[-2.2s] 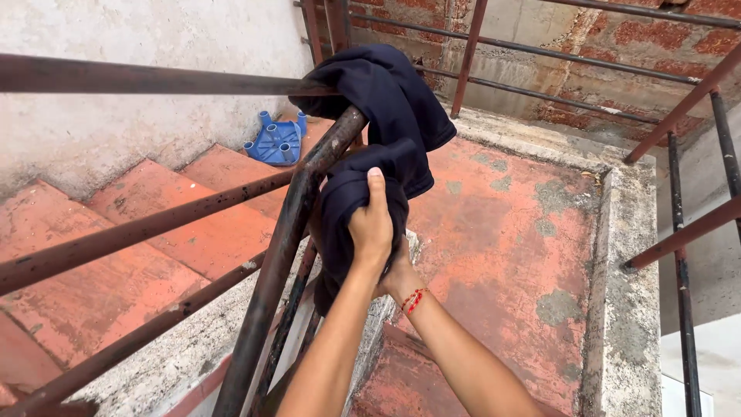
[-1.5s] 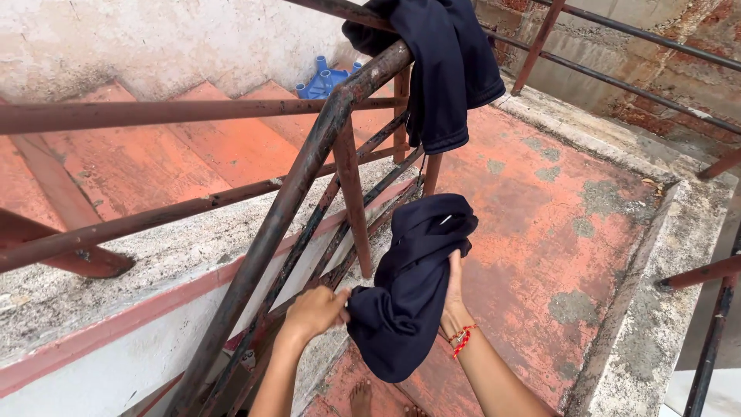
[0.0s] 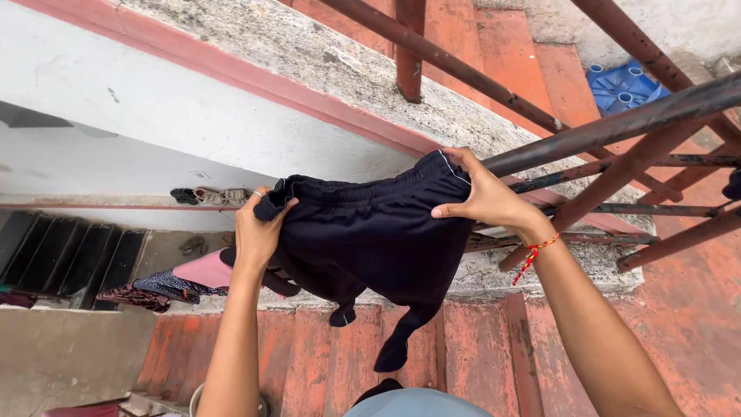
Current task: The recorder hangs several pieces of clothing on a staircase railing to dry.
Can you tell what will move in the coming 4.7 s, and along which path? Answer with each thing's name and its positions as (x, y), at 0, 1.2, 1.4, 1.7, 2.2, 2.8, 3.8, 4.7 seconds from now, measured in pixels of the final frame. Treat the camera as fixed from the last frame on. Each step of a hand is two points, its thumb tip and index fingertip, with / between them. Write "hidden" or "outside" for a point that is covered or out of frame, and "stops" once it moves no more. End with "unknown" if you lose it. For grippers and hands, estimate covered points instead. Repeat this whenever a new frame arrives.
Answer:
navy track pants with white piping (first pair): (370, 237) (354, 226) (353, 217) (329, 196) (370, 242) (363, 255) (356, 260) (355, 272)
left hand: (294, 198)/(276, 200) (259, 238)/(253, 236) (262, 224)/(269, 218) (276, 219)/(283, 215) (319, 238)/(324, 237) (355, 252)/(346, 244) (352, 247)/(352, 245) (367, 259)/(367, 264)
right hand: (434, 213)/(443, 151) (435, 209)/(436, 185) (430, 194)/(429, 192) (407, 177)/(428, 153) (416, 232)/(399, 210) (377, 249)/(397, 249) (364, 243)/(392, 250) (371, 247)/(399, 255)

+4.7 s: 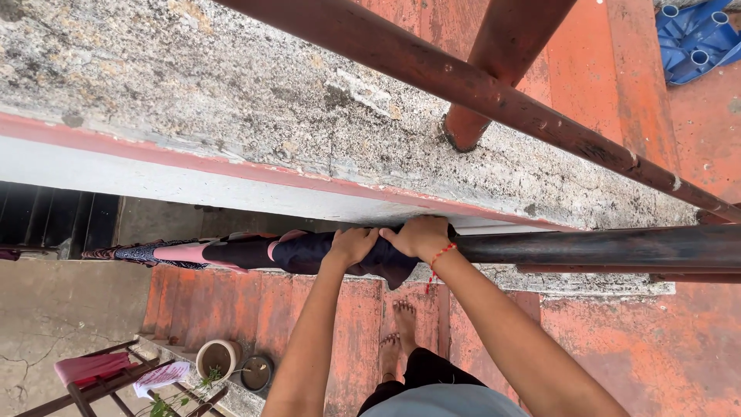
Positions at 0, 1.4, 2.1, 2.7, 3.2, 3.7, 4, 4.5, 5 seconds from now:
navy track pants with white piping (first pair): (359, 255) (362, 230) (380, 218) (392, 216) (352, 191) (345, 206) (361, 211) (386, 214) (396, 210)
left hand: (373, 238)/(371, 240) (390, 250)/(351, 243) (373, 231)/(370, 232) (384, 235)/(408, 223) (383, 235)/(357, 231) (409, 233)/(397, 226) (385, 225)/(384, 216) (342, 208)/(334, 220) (299, 201)/(303, 208)
right hand: (380, 234)/(411, 238) (422, 286)/(437, 281) (437, 274)/(440, 278) (461, 255)/(436, 262) (456, 247)/(471, 232) (396, 213)/(402, 212) (418, 202)/(421, 207) (493, 221)/(469, 222) (485, 205)/(485, 203)

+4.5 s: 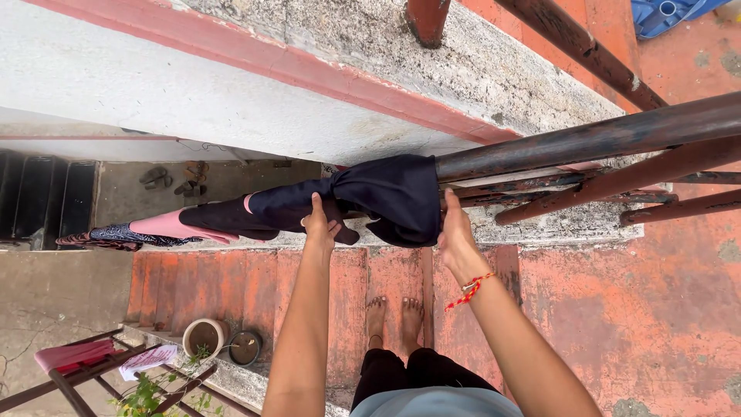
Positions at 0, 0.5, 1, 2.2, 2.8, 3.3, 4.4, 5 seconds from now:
navy track pants with white piping (first pair): (359, 195) (366, 189) (380, 186) (394, 181) (411, 169) (393, 181) hidden hidden
left hand: (317, 195)/(312, 209) (275, 193)/(280, 199) (295, 202)/(293, 207) (396, 186)/(395, 188) (369, 158)/(379, 166) (453, 156)/(436, 123) outside outside
right hand: (458, 188)/(436, 193) (443, 170)/(444, 169) (471, 160)/(477, 175) (468, 191)/(463, 195) (485, 124)/(494, 134) (490, 158)/(506, 152) outside outside

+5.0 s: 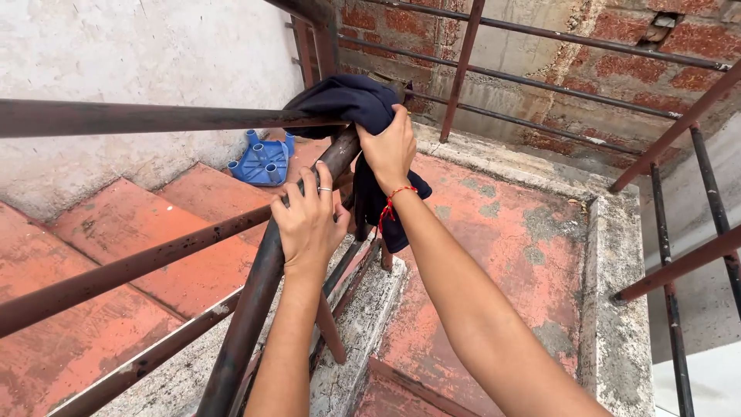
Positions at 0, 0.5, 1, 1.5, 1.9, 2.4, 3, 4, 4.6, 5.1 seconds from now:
navy track pants with white piping (second pair): (368, 127) (372, 214) (423, 323) (406, 301) (421, 357) (414, 331) (394, 328) (270, 219) (214, 221) (204, 301)
left hand: (334, 204)/(315, 163) (378, 285)/(358, 243) (431, 412)/(418, 360) (393, 260)/(367, 241) (402, 255)/(397, 239) (376, 314)/(363, 306) (317, 299)/(304, 304) (225, 255)/(185, 229) (63, 257)/(23, 238) (180, 339)/(136, 307)
right hand: (358, 122)/(398, 103) (377, 229)/(379, 220) (446, 257)/(431, 266) (427, 246)/(401, 258) (400, 299)/(404, 260) (414, 248)/(406, 242) (446, 243)/(437, 219) (290, 247)/(309, 209) (244, 159)/(235, 128) (186, 236)/(191, 208)

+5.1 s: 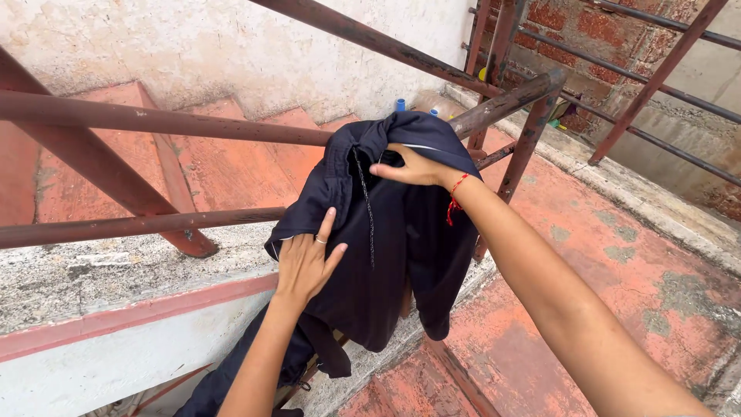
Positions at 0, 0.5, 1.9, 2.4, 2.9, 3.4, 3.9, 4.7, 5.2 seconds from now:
navy track pants with white piping (second pair): (376, 220) (388, 247) (459, 250) (473, 246) (475, 256) (459, 253) (440, 232) (398, 229) (413, 247)
left hand: (341, 241)/(329, 207) (352, 213)/(354, 226) (489, 165)/(496, 159) (487, 174)/(503, 194) (479, 173)/(500, 191) (474, 225)/(455, 205) (355, 297)/(340, 281) (327, 270)/(312, 251) (381, 258)/(365, 219)
right hand: (372, 173)/(379, 154) (385, 160)/(404, 162) (539, 201)/(542, 206) (583, 152)/(572, 169) (550, 150)/(578, 157) (543, 168)/(547, 164) (468, 239)/(471, 232) (420, 254)/(417, 248) (508, 174)/(533, 172)

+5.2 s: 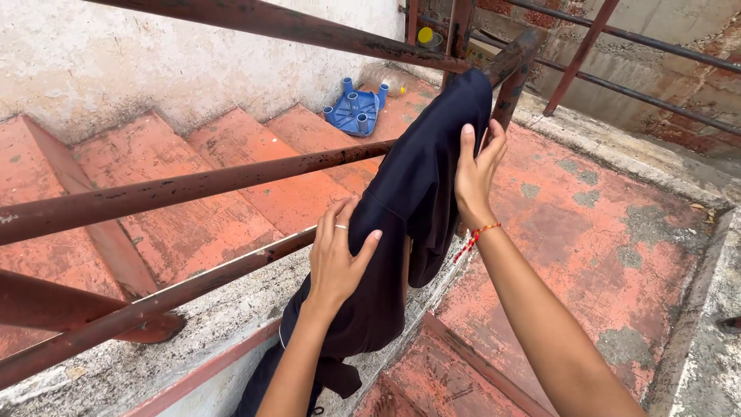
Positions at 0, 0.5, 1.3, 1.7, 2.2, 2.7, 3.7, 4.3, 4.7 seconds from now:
navy track pants with white piping (second pair): (399, 214) (414, 211) (421, 216) (405, 221) (394, 219) (392, 215) (390, 206) (364, 212) (364, 212)
left hand: (377, 232)/(351, 198) (401, 181)/(386, 173) (374, 208)/(373, 199) (348, 226)/(349, 235) (355, 221)/(359, 238) (359, 220)/(364, 236) (286, 293)/(280, 286) outside outside
right hand: (469, 126)/(488, 121) (509, 81)/(514, 92) (473, 202)/(472, 197) (417, 249)/(403, 250) (366, 271)/(374, 254) (400, 267)/(375, 271) (389, 277)/(387, 263) (270, 385)/(252, 384) outside

